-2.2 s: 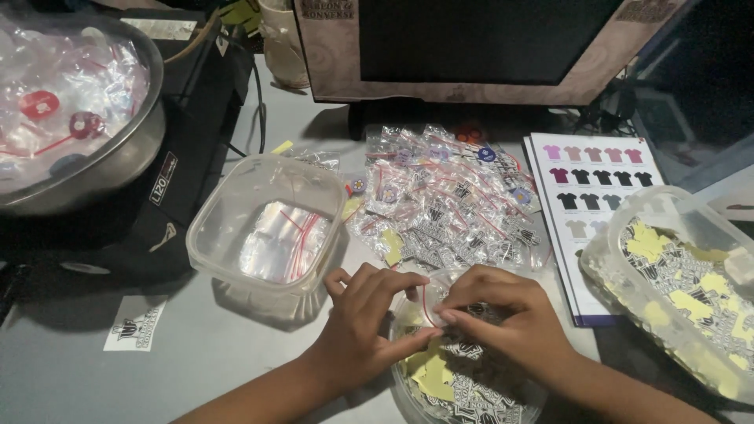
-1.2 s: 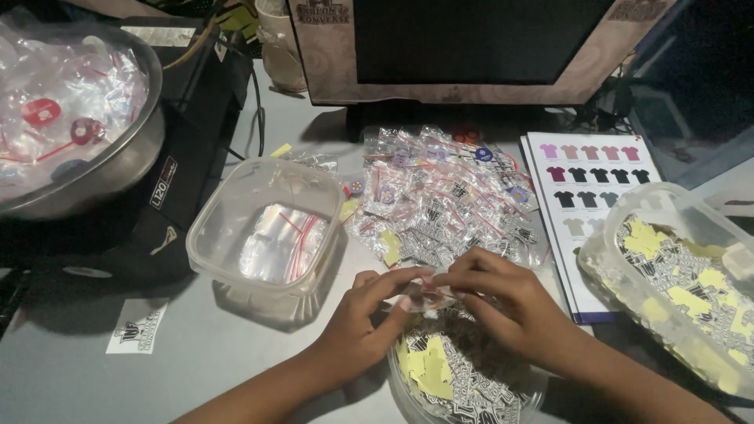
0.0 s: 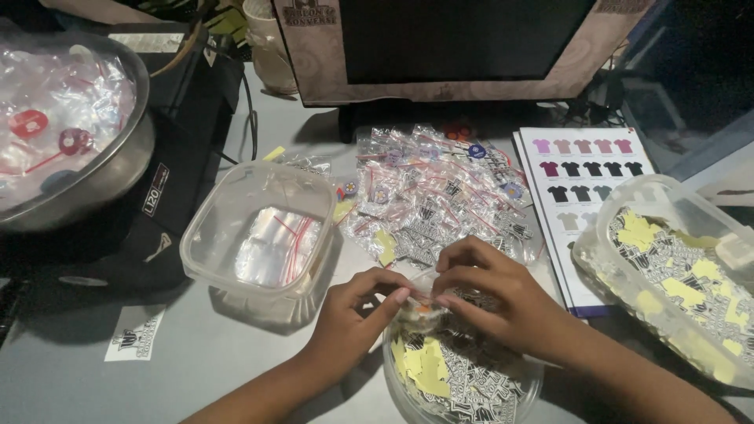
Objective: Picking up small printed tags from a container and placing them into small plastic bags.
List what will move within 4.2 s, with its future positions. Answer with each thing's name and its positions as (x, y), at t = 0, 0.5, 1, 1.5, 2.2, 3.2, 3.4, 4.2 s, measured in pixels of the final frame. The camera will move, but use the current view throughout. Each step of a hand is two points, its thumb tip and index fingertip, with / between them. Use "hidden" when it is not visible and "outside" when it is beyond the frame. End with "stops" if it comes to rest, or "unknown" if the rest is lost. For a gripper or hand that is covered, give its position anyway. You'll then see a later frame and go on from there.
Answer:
small zip bag with orange and blue badge: (422, 302) (418, 293) (404, 301) (387, 296) (405, 306) stops
left hand: (406, 295)/(410, 291) (411, 300)/(413, 268) (427, 323)/(412, 280) (396, 315)/(403, 275) (412, 326)/(423, 290) stops
right hand: (442, 304)/(433, 293) (445, 283)/(441, 279) (436, 316)/(413, 296) (424, 336)/(413, 330) (426, 337)/(439, 336) (415, 328)/(406, 314) (419, 320)/(407, 302) (450, 328)/(433, 317)

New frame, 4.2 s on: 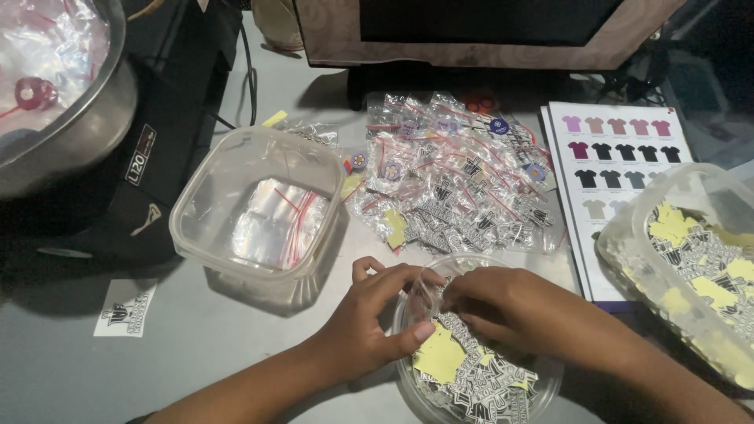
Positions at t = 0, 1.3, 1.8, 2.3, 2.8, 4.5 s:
small zip bag with orange and blue badge: (419, 303) (421, 307) (430, 339) (427, 343) (428, 294) (459, 213)
black and white printed tag: (455, 326) (437, 308) hidden hidden hidden hidden
left hand: (427, 328)/(436, 283) (427, 330)/(436, 287) (438, 374)/(458, 328) (427, 361)/(454, 354) (444, 322)/(436, 282) outside
right hand: (464, 323)/(446, 310) (446, 316)/(451, 315) (461, 344)/(458, 327) (483, 347)/(458, 326) (470, 278)/(453, 276) (486, 201)/(495, 159)

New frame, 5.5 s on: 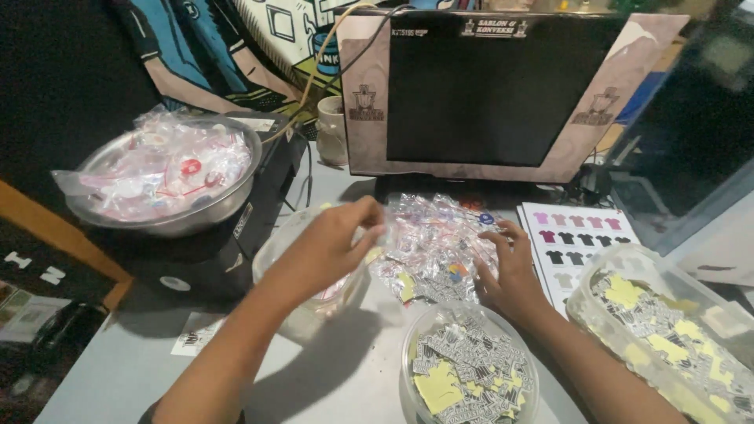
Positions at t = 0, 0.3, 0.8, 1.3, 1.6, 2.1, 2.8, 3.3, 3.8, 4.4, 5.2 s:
small clear zip bag: (379, 236) (451, 262) (460, 272) (442, 275) (444, 275) (444, 276) (445, 281) (440, 278) (438, 280) (435, 280) (442, 282)
left hand: (374, 237)/(374, 232) (450, 264)/(447, 259) (443, 282)/(449, 280) (450, 286)/(439, 251) (450, 287)/(446, 253) (450, 284)/(442, 283) (445, 281)/(441, 282) (442, 277)/(438, 282) (440, 280)/(433, 284) (435, 273)/(424, 283) (445, 280)/(435, 292)
right hand: (478, 262)/(481, 238) (499, 251)/(490, 240) (470, 271)/(463, 281) (457, 287)/(454, 280) (455, 290)/(455, 283) (450, 292)/(452, 286) (448, 281)/(447, 279) (450, 288)/(449, 283) (438, 276)/(443, 277) (437, 272)/(435, 269) (444, 279)/(437, 279)

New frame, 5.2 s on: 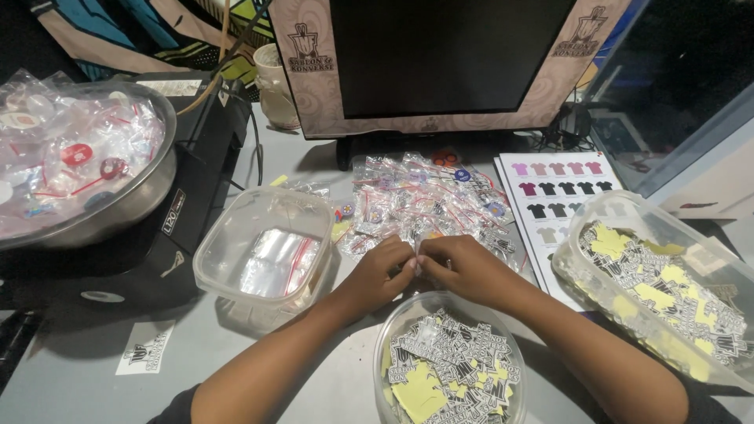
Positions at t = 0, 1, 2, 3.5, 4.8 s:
left hand: (418, 261)/(409, 274) (414, 263)/(403, 275) (416, 256)/(413, 250) (421, 268)/(416, 267) (413, 263)/(411, 253)
right hand: (418, 258)/(411, 257) (415, 260)/(420, 265) (426, 255)/(421, 251) (423, 268)/(421, 267) (428, 245)/(428, 240)

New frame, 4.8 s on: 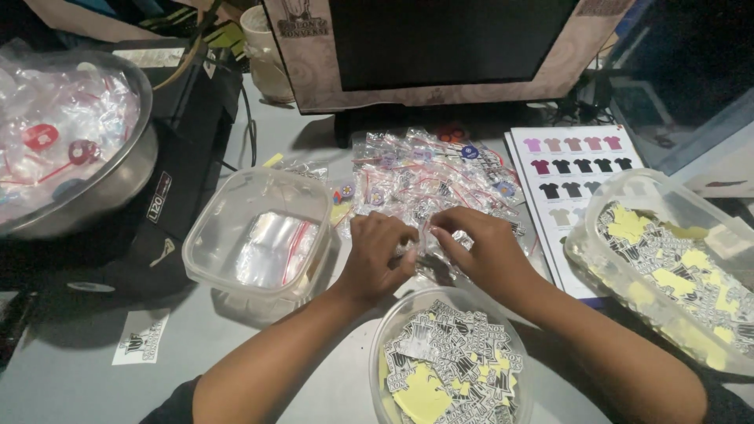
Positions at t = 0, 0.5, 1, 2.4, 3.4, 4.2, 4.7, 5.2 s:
left hand: (416, 251)/(414, 239) (419, 236)/(412, 235) (420, 238)/(415, 237) (412, 230)/(413, 234) (418, 239)/(412, 235) stops
right hand: (433, 231)/(432, 225) (430, 238)/(436, 227) (433, 243)/(433, 236) (440, 233)/(430, 236) (430, 237)/(425, 226) (429, 236)/(430, 229) (431, 243)/(423, 232) (426, 248)/(422, 240)

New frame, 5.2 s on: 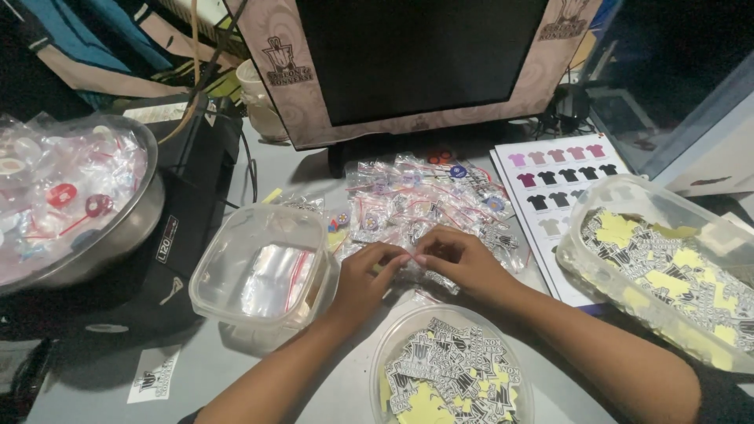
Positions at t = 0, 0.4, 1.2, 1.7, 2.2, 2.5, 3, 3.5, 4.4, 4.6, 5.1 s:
small clear zip bag: (411, 266) (408, 269) (406, 266) (406, 265) (407, 265) (407, 262) (406, 264) (394, 254) (388, 250) (389, 249) (396, 238)
round plastic container of tags: (450, 377) (450, 377) (450, 377) (450, 377) (450, 377) (450, 377) (450, 377) (448, 377) (436, 350) stops
printed tag with yellow backing: hidden hidden hidden hidden hidden hidden hidden hidden hidden (415, 339) (407, 208)
left hand: (407, 259)/(405, 259) (405, 255)/(408, 258) (423, 281)/(411, 247) (420, 277)/(407, 246) (417, 276)/(407, 253) (418, 277)/(407, 247) (418, 278)/(409, 250) (411, 267)/(398, 238) (407, 262)/(396, 236) (408, 262)/(398, 236) (406, 261)/(393, 231)
right hand: (413, 268)/(409, 260) (411, 267)/(413, 268) (417, 260)/(411, 262) (419, 258)/(406, 260) (414, 266)/(410, 265) (412, 266)/(417, 270) (415, 265)/(412, 268) (439, 319)/(428, 305) (419, 337)/(415, 327) (423, 331)/(416, 329) (416, 210)/(408, 202)

